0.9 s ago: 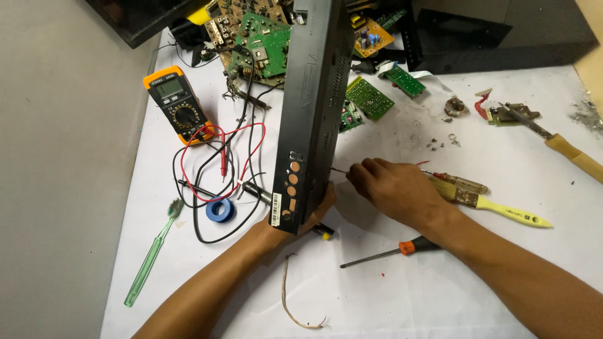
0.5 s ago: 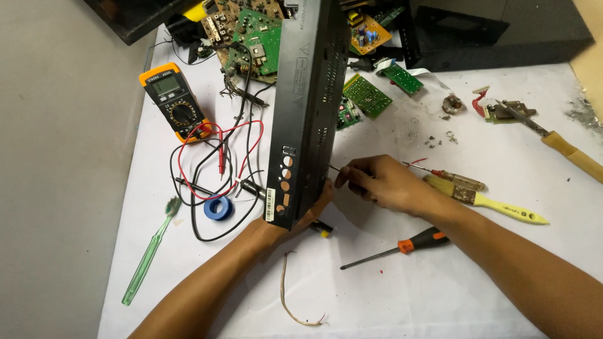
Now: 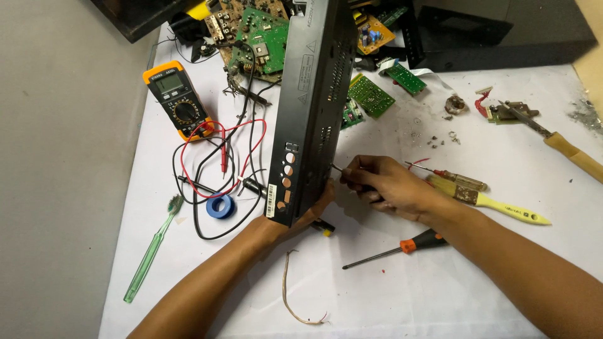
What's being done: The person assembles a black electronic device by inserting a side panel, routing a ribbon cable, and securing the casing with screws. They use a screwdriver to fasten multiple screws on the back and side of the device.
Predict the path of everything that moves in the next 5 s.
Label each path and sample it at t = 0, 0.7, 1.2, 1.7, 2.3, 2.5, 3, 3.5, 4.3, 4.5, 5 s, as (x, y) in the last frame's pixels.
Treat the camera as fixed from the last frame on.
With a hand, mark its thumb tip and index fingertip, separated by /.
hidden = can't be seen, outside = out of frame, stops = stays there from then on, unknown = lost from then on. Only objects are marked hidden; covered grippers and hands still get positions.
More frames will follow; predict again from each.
black electronic device casing: (312, 105) (319, 108) (316, 109) (319, 108) (324, 110) (324, 113) (324, 112) (326, 113) (327, 114) (329, 113) (333, 116)
left hand: (331, 181)/(328, 178) (332, 180)/(328, 178) (331, 183)/(326, 181) (330, 186)/(331, 176) (328, 190)/(330, 190) (328, 196)/(331, 191) (331, 185)/(329, 175) (333, 191)/(334, 179) (331, 192)/(338, 184) (333, 189)/(342, 179) (330, 190)/(344, 180)

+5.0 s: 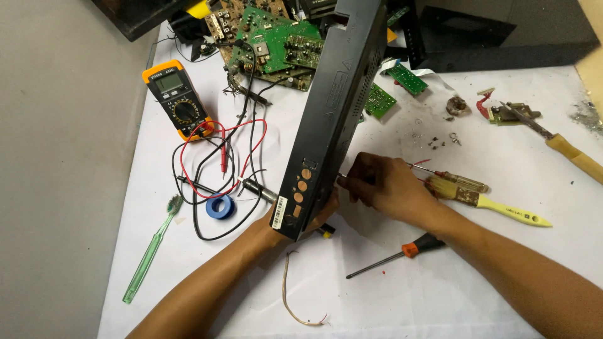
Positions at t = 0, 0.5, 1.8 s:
black electronic device casing: (334, 115) (342, 121) (358, 113)
black-handled screwdriver: (360, 184) (359, 183) (376, 190)
left hand: (331, 189)/(345, 179) (329, 211)/(339, 189) (285, 171)/(314, 131)
right hand: (347, 183)/(354, 186) (345, 184)/(351, 193) (386, 239)/(381, 208)

